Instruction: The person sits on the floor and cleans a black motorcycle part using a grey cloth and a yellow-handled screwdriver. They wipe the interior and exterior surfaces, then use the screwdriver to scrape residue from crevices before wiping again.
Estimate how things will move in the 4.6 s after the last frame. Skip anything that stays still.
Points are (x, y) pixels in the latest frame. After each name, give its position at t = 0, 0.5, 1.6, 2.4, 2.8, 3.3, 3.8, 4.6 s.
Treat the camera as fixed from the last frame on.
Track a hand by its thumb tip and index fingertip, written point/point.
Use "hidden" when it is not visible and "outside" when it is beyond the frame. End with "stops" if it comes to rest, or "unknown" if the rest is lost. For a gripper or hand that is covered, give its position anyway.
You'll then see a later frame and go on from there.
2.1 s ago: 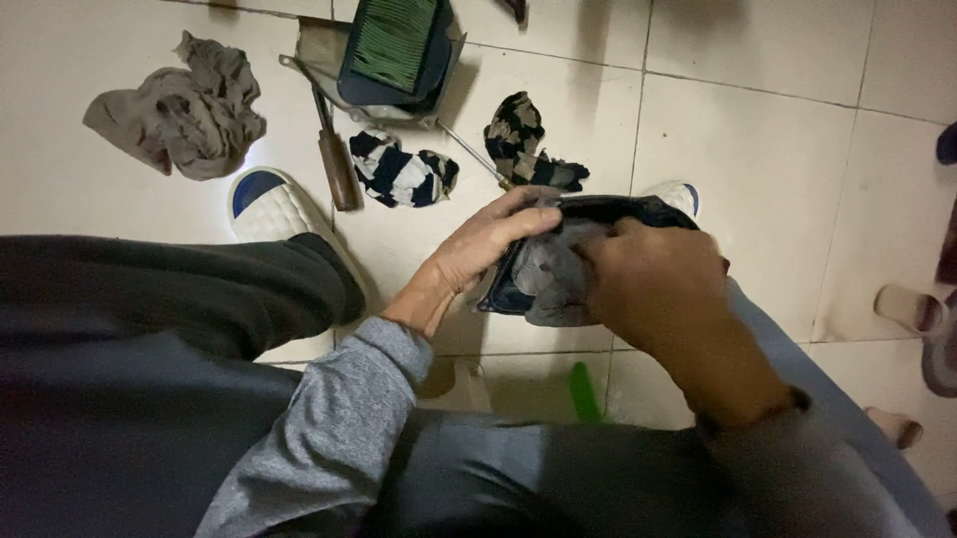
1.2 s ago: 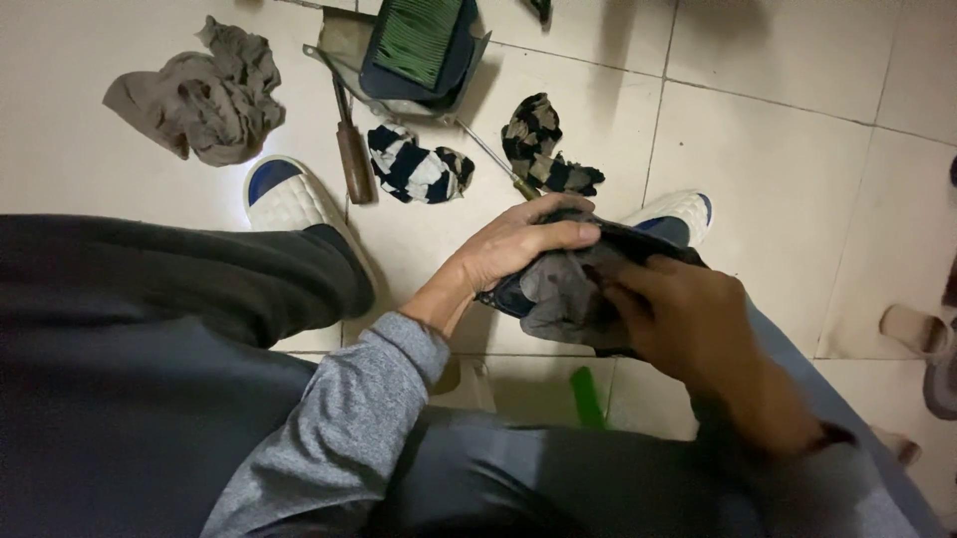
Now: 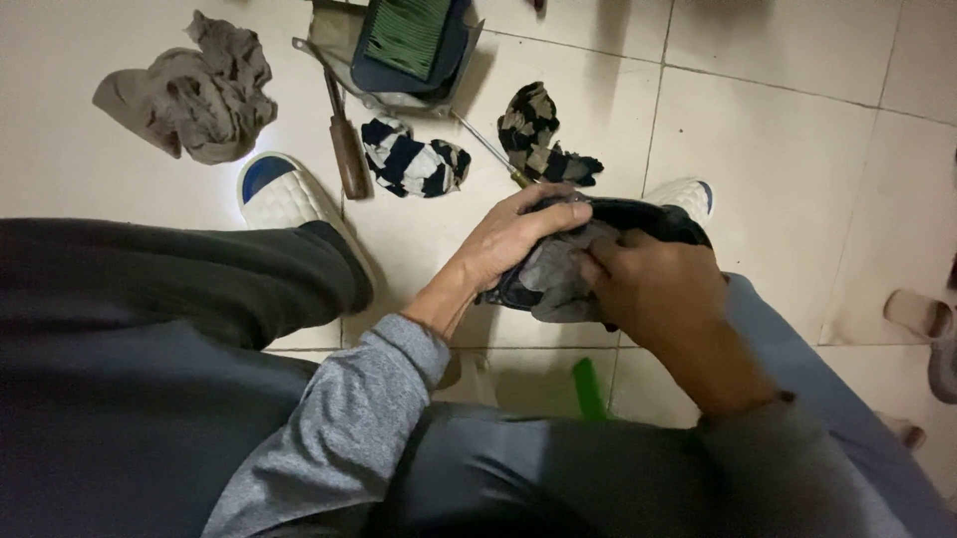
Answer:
black plastic motorcycle air filter cover: (601, 251) (599, 223) (598, 249) (592, 263) (591, 211) (592, 230) (595, 233) (585, 236)
grey cloth: (565, 272) (583, 237) (556, 273) (566, 286) (569, 225) (566, 242) (567, 244) (573, 243)
yellow-handled screwdriver: hidden hidden hidden (595, 261) (595, 270) hidden hidden (628, 234)
left hand: (596, 204)/(576, 186) (542, 177)/(550, 176) (591, 209)/(563, 196) (610, 224)/(582, 193) (544, 161)/(525, 153) (580, 187)/(547, 170) (579, 192)/(547, 176) (537, 187)/(539, 184)
right hand: (585, 257)/(605, 261) (653, 243)/(665, 253) (588, 265)/(591, 262) (597, 261)/(600, 265) (599, 275)/(602, 267) (585, 266)/(589, 265) (577, 258)/(583, 260) (630, 274)/(636, 268)

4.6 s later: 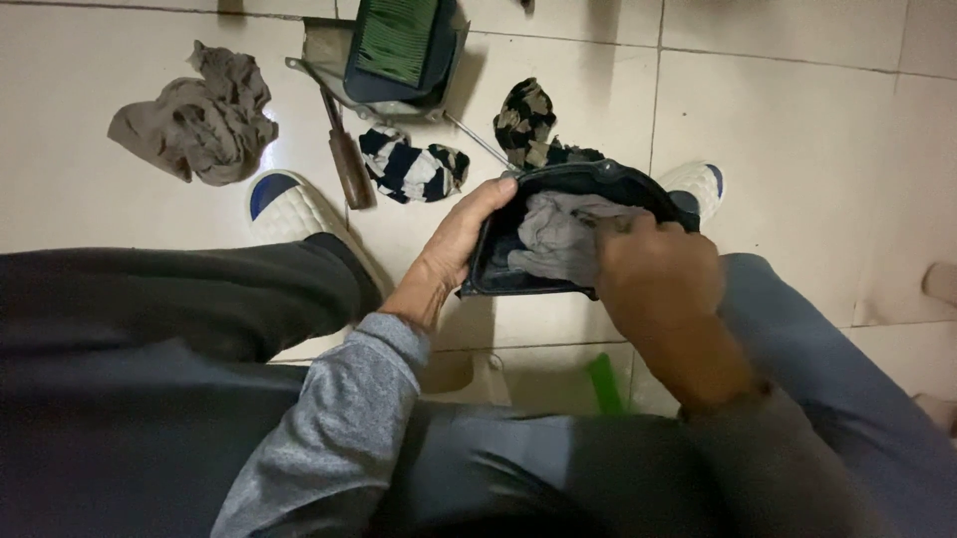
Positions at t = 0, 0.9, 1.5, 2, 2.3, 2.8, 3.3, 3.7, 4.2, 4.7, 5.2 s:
black plastic motorcycle air filter cover: (576, 229) (569, 209) (583, 198) (584, 210) (591, 207) (595, 204) (594, 191) (599, 195) (604, 196) (602, 189) (609, 200)
grey cloth: (562, 236) (552, 218) (550, 210) (539, 227) (553, 213) (560, 204) (586, 191) (591, 191) (602, 194) (611, 180) (613, 193)
yellow-handled screwdriver: (616, 223) (579, 221) hidden hidden hidden hidden (664, 192) (641, 199) (678, 194) (672, 197) (685, 188)
left hand: (521, 183)/(528, 179) (531, 154)/(531, 172) (504, 152)/(529, 185) (515, 161)/(530, 194) (523, 155)/(537, 189) (526, 158)/(528, 186) (530, 156)/(521, 173) (539, 154)/(532, 174) (541, 169)/(533, 179) (548, 154)/(541, 162) (546, 177)/(534, 177)
right hand: (621, 264)/(627, 257) (600, 246)/(602, 237) (593, 225)/(595, 223) (559, 244)/(562, 236) (583, 231)/(590, 223) (590, 219)/(591, 220) (666, 208)/(673, 210) (651, 217)/(659, 208) (684, 212)/(692, 220) stops

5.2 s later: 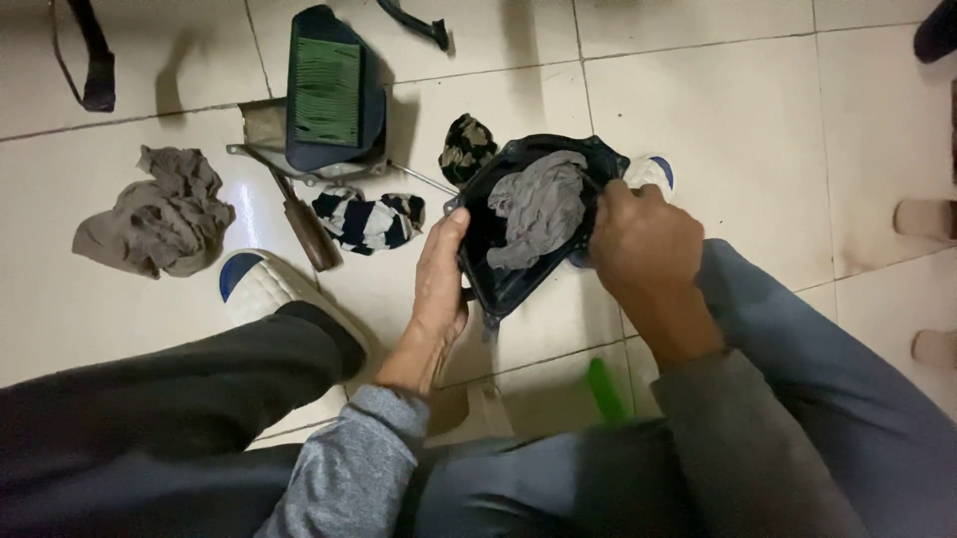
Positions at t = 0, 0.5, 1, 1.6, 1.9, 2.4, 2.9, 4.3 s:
black plastic motorcycle air filter cover: (534, 215) (527, 210) (521, 222) (529, 234) (525, 220) (526, 219) (530, 223) (506, 203)
grey cloth: (537, 208) (531, 204) (521, 219) (527, 237) (508, 226) (510, 226) (516, 225) (487, 212)
yellow-handled screwdriver: (601, 190) (598, 188) (583, 208) (511, 253) (557, 239) (518, 252) hidden (518, 248)
left hand: (465, 207)/(463, 206) (457, 209)/(456, 206) (463, 209)/(451, 189) (484, 217)/(470, 197) (461, 199)/(458, 183) (467, 201)/(462, 181) (473, 205)/(464, 188) (438, 187)/(432, 162)
right hand: (606, 211)/(616, 214) (603, 207)/(612, 212) (602, 235)/(608, 234) (507, 283)/(503, 275) (562, 264)/(565, 253) (539, 283)/(539, 270) (555, 248)/(567, 247) (501, 262)/(518, 203)

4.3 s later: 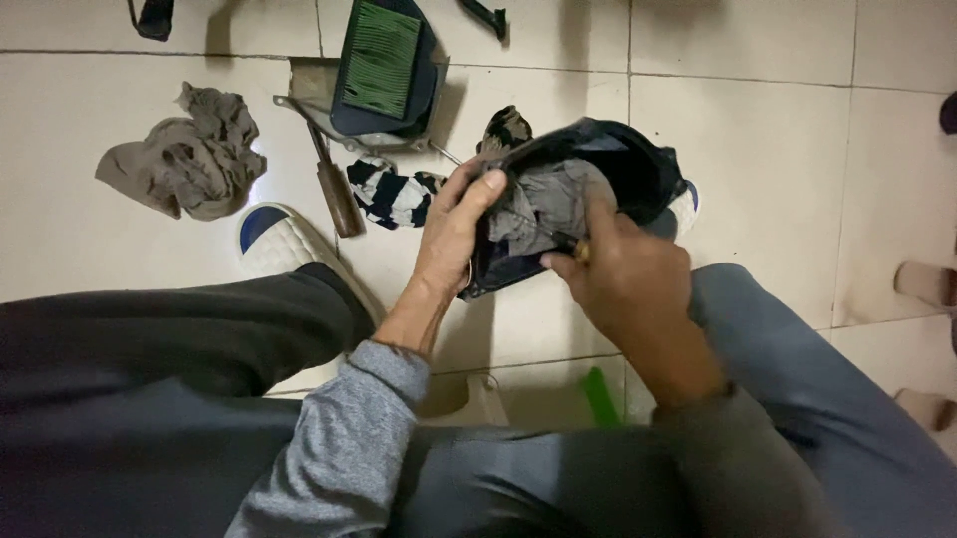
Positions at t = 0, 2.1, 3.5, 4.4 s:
black plastic motorcycle air filter cover: (568, 200) (477, 162) (520, 172) (512, 173)
grey cloth: (549, 206) (521, 188) (518, 218) (510, 216)
yellow-handled screwdriver: (574, 247) (572, 231) (507, 261) (493, 262)
left hand: (508, 174)/(497, 148) (398, 145)/(416, 148) (438, 154)/(435, 152) (451, 159)/(432, 149)
right hand: (553, 258)/(583, 202) (590, 252)/(585, 222) (501, 288)/(500, 268) (506, 298)/(498, 267)

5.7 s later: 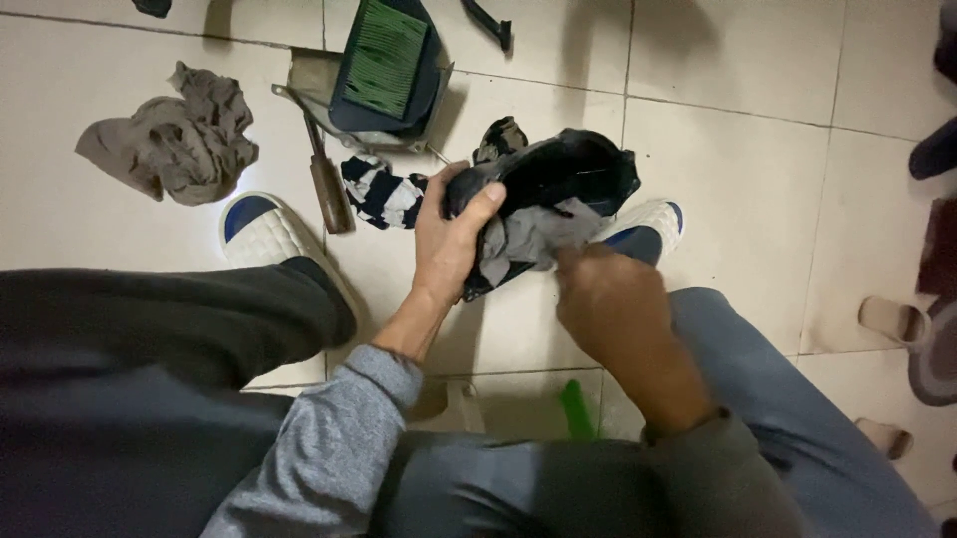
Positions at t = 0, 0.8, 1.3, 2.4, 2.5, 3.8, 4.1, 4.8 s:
black plastic motorcycle air filter cover: (538, 202) (539, 188) (549, 198) (555, 203) (555, 194) (564, 212) (558, 214) (565, 205)
grey cloth: (537, 236) (540, 224) (553, 232) (555, 233) (563, 227) (576, 223) (561, 237) (571, 231)
yellow-handled screwdriver: hidden (584, 250) (604, 232) (584, 244) (596, 245) hidden (583, 260) (613, 263)
left hand: (499, 181)/(462, 159) (492, 176)/(461, 159) (506, 183)/(468, 163) (506, 184)/(476, 173) (510, 182)/(477, 169) (535, 201)/(487, 182) (528, 198)/(483, 183) (544, 203)/(489, 158)
right hand: (570, 276)/(566, 268) (594, 264)/(589, 250) (610, 260)/(608, 234) (592, 270)/(593, 253) (604, 278)/(604, 257) (619, 265)/(619, 251) (586, 277)/(588, 270) (632, 279)/(636, 277)

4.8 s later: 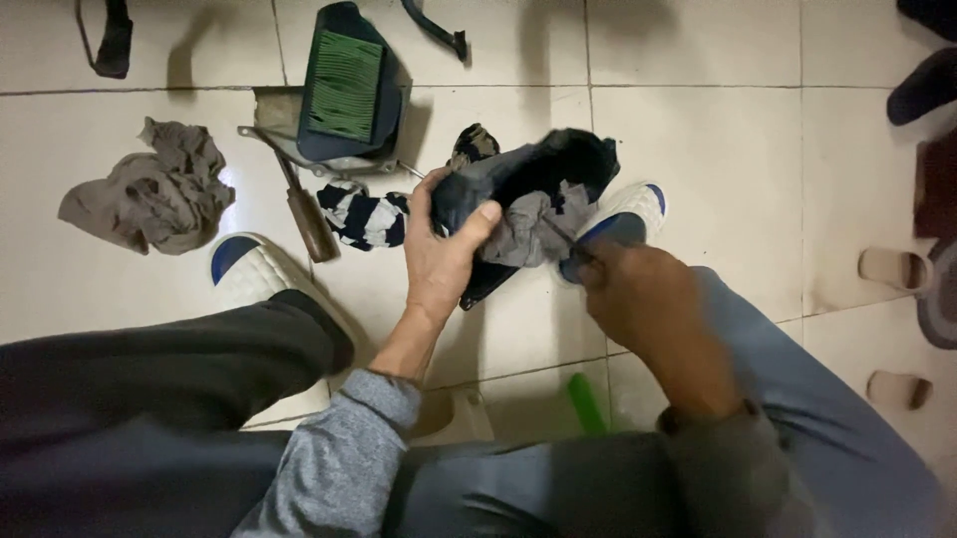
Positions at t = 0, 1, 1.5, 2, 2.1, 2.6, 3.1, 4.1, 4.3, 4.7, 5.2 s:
black plastic motorcycle air filter cover: (523, 202) (523, 213) (521, 208) (523, 206) (523, 207) (522, 209) (526, 225) (530, 205) (534, 192) (516, 189) (533, 206)
grey cloth: (535, 226) (548, 217) (541, 218) (535, 216) (535, 216) (533, 228) (542, 243) (521, 243) (527, 234) (523, 189) (540, 224)
yellow-handled screwdriver: (580, 251) (558, 251) (547, 251) (582, 252) (582, 253) (550, 293) (549, 281) (501, 308) (507, 304) (605, 217) (550, 266)
left hand: (499, 203)/(446, 166) (504, 209)/(450, 179) (495, 204)/(447, 180) (485, 194)/(444, 167) (486, 196)/(444, 169) (483, 195)/(444, 171) (504, 210)/(456, 175) (473, 192)/(445, 172) (463, 180)/(440, 166) (436, 177)/(443, 170) (464, 186)/(454, 174)
right hand: (600, 264)/(605, 262) (594, 264)/(598, 257) (563, 285)/(563, 278) (591, 270)/(594, 263) (588, 274)/(596, 271) (567, 304)/(573, 307) (563, 306)/(585, 326) (504, 314)/(499, 308) (520, 308)/(506, 306) (612, 229)/(599, 220) (568, 289)/(559, 270)

